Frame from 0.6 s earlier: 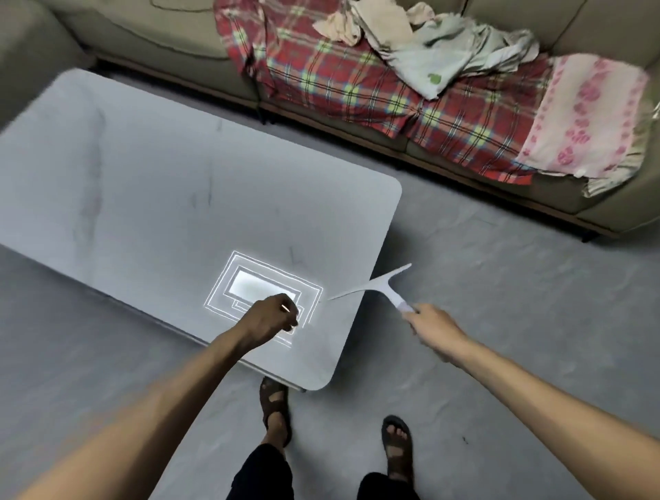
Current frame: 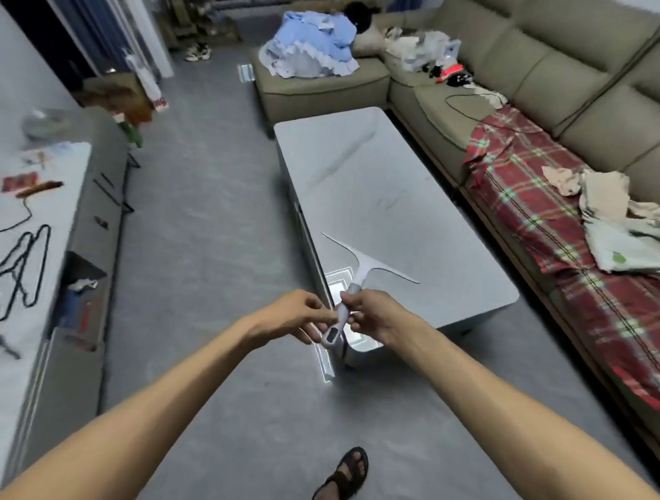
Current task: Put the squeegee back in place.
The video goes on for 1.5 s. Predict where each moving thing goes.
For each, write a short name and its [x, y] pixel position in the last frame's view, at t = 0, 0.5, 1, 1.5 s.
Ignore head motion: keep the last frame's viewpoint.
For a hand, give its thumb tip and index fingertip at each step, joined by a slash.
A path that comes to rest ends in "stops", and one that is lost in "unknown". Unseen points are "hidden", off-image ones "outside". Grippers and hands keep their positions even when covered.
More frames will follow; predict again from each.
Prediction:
white squeegee: [361, 273] outside outside outside
left hand: [341, 315]/[329, 324] outside outside outside
right hand: [341, 298]/[343, 302] outside outside outside

